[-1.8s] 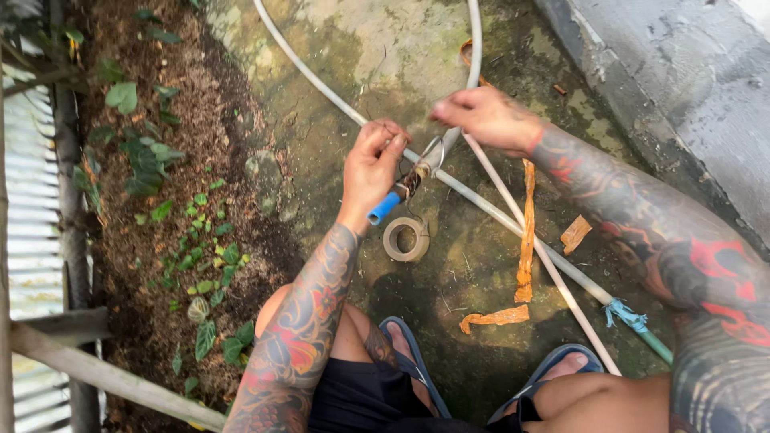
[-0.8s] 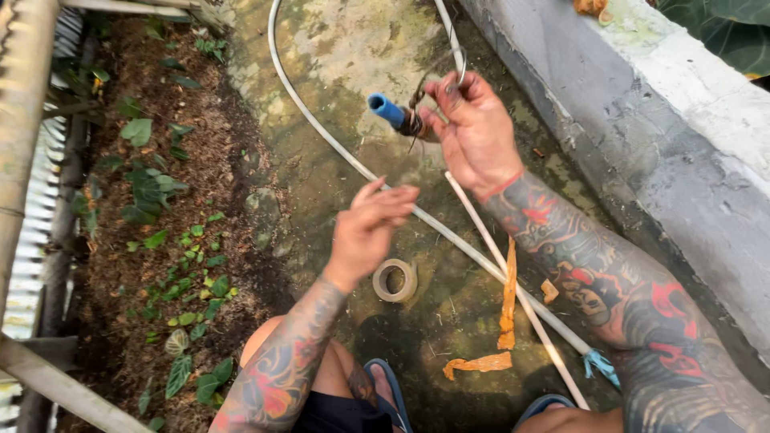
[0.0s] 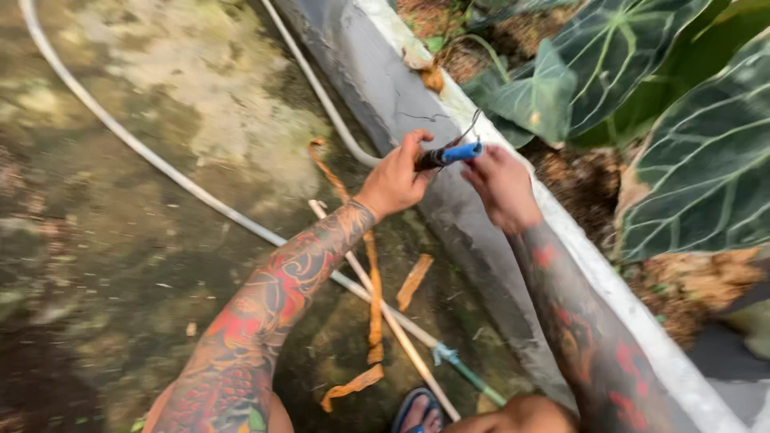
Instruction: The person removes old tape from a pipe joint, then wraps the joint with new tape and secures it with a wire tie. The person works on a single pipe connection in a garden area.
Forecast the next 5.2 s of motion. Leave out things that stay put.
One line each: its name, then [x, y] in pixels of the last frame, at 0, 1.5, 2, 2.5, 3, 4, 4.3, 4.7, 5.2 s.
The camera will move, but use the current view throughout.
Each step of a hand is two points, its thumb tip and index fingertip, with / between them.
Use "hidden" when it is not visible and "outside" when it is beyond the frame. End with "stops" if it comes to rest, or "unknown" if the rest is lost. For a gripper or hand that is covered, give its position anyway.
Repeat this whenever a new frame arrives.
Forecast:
grey hose with blue pipe tip and black taped joint: [431, 159] [531, 127] [491, 142] [483, 151] [495, 158] [473, 158] [482, 164] [475, 159] [455, 153]
thin dark tie wire: [438, 162] [521, 202] [539, 207] [516, 186] [483, 195] [508, 204] [541, 191] [513, 194] [456, 199]
curved metal hook: [469, 124] hidden hidden [524, 114] [528, 125] [538, 149] [536, 172] [538, 154] [531, 150]
left hand: [430, 167]/[425, 132] [490, 137]/[486, 124] [473, 162]/[472, 137] [473, 185]/[472, 171] [475, 183]/[473, 166] [471, 193]/[465, 182] [475, 199]/[476, 181] [473, 193]/[466, 181] [456, 186]/[454, 177]
right hand: [475, 157]/[475, 149] [568, 197]/[557, 156] [532, 194]/[522, 190] [525, 180]/[509, 202] [464, 216]/[469, 223] [526, 223]/[513, 227] [578, 189]/[549, 210] [537, 206]/[529, 212] [453, 237]/[465, 210]

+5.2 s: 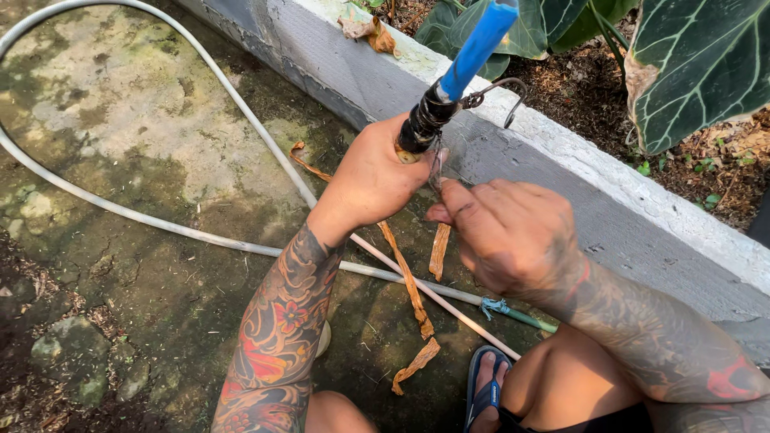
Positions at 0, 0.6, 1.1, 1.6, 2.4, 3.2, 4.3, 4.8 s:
grey hose with blue pipe tip and black taped joint: [425, 121] [422, 109] [398, 108] [392, 100] [393, 116] [441, 100] [361, 153] [348, 166]
thin dark tie wire: [438, 176] [480, 162] [469, 159] [467, 143] [442, 154] [503, 137] [396, 174] [400, 218]
curved metal hook: [505, 87] [487, 40] [453, 37] [443, 25] [442, 30] [498, 39] [417, 74] [412, 94]
left hand: [438, 156]/[433, 146] [454, 152]/[445, 132] [434, 149]/[430, 139] [418, 126]/[418, 120] [416, 147]/[415, 131] [463, 123]/[454, 107] [399, 181]/[404, 165] [391, 190]/[385, 176]
right hand: [449, 216]/[450, 186] [512, 191]/[509, 151] [501, 180]/[501, 160] [480, 200]/[507, 163] [442, 209]/[428, 173] [554, 183]/[567, 137] [459, 159]/[440, 144] [423, 264]/[435, 255]

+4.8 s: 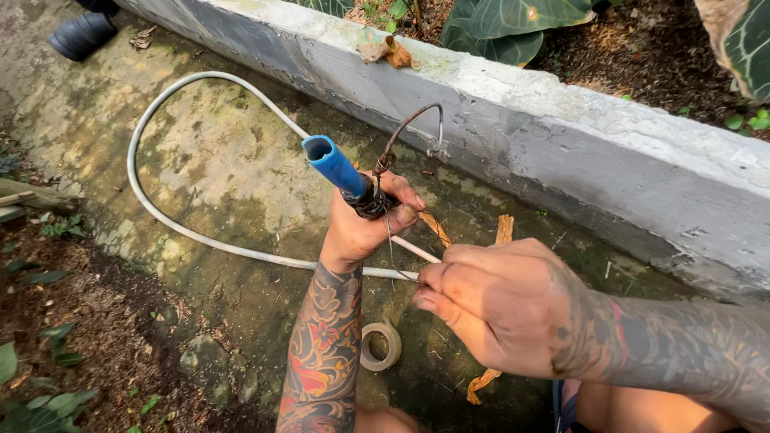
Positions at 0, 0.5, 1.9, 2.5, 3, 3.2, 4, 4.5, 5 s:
grey hose with blue pipe tip and black taped joint: [367, 198] [383, 206] [369, 198] [385, 197] [398, 173] [404, 182] [348, 240] [337, 181] [220, 256]
thin dark tie wire: [395, 255] [443, 181] [411, 214] [424, 179] [437, 151] [441, 157] [364, 265] [355, 197] [238, 265]
curved metal hook: [416, 117] [433, 123] [410, 104] [420, 118] [434, 86] [433, 99] [409, 259] [401, 174] [251, 301]
left hand: [412, 214]/[405, 201] [420, 232]/[410, 209] [387, 238]/[403, 157] [410, 220]/[430, 209] [422, 180]/[379, 147] [412, 214]/[379, 160] [371, 202]/[386, 186] [326, 222]/[295, 179] [232, 266]/[237, 236]
right hand: [423, 299]/[434, 288] [489, 148]/[493, 157] [414, 235]/[428, 206] [455, 156]/[455, 153] [462, 137]/[474, 134] [468, 140]/[473, 137] [387, 274]/[393, 281] [367, 207]/[353, 208] [282, 286]/[248, 279]

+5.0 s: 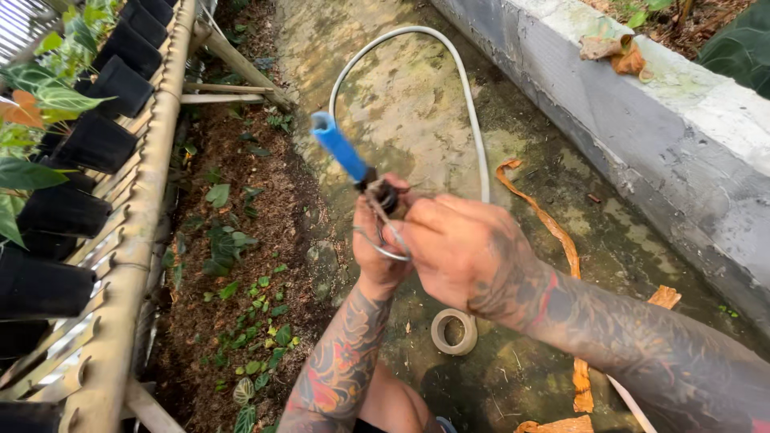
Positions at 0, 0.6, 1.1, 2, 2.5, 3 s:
grey hose with blue pipe tip and black taped joint: [378, 195] [471, 252] [620, 217] [727, 422] outside [681, 360]
thin dark tie wire: [391, 210] [492, 179] [614, 175] outside hidden hidden
curved metal hook: [385, 241] [522, 322] hidden hidden hidden hidden
left hand: [382, 207]/[396, 184] [456, 259]/[488, 254] [597, 230]/[599, 236] [709, 432]/[695, 392] outside [655, 373]/[634, 337]
right hand: [414, 243]/[394, 225] [499, 145]/[493, 166] outside/[667, 423] outside [701, 227]/[718, 223] outside

